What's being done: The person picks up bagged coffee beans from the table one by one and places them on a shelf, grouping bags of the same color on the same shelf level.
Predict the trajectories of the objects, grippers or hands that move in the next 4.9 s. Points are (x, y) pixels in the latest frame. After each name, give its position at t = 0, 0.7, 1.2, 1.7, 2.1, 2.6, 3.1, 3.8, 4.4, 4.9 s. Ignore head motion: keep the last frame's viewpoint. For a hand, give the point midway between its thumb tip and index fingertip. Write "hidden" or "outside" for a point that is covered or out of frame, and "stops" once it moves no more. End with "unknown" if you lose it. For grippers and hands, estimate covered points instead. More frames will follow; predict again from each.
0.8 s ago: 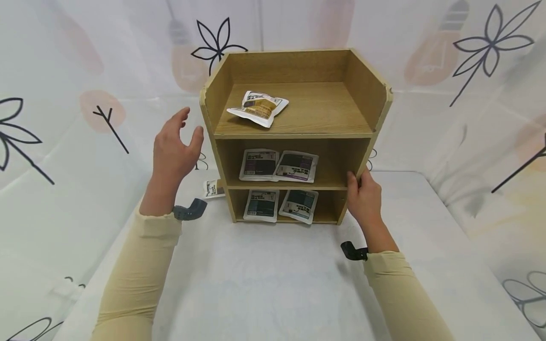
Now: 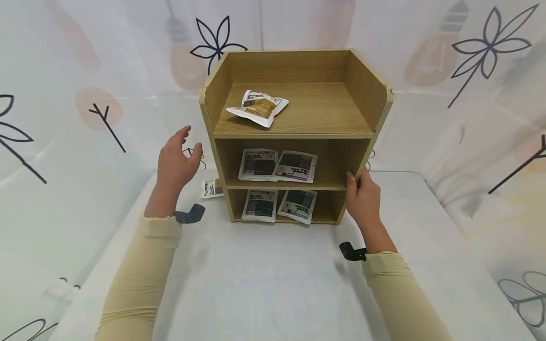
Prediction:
white and yellow coffee bag: (214, 188) (214, 188) (214, 188) (214, 188) (214, 188) (216, 187) (215, 187) (214, 194) (213, 190) (206, 179)
left hand: (201, 134) (204, 150) (207, 165) (215, 178) (221, 187) (223, 192) (224, 191) (223, 199) (219, 194) (206, 183)

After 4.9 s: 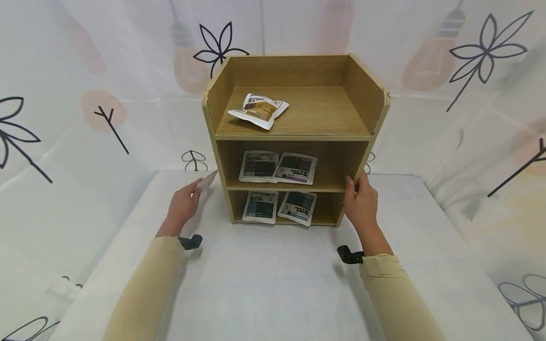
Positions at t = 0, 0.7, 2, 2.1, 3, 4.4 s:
white and yellow coffee bag: (207, 180) (193, 164) (174, 115) (172, 112) (182, 86) (263, 91)
left hand: (207, 184) (191, 165) (169, 118) (166, 115) (176, 98) (255, 106)

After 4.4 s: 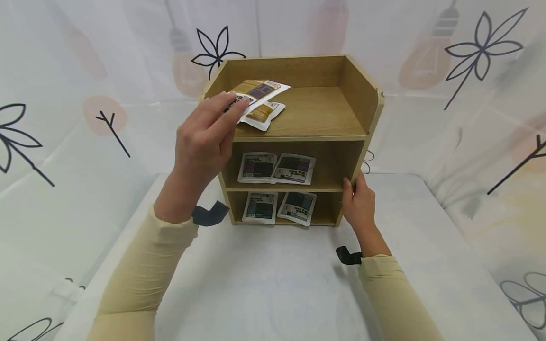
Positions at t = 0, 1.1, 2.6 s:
white and yellow coffee bag: (255, 93) (299, 111) (310, 112)
left hand: (249, 107) (294, 120) (316, 126)

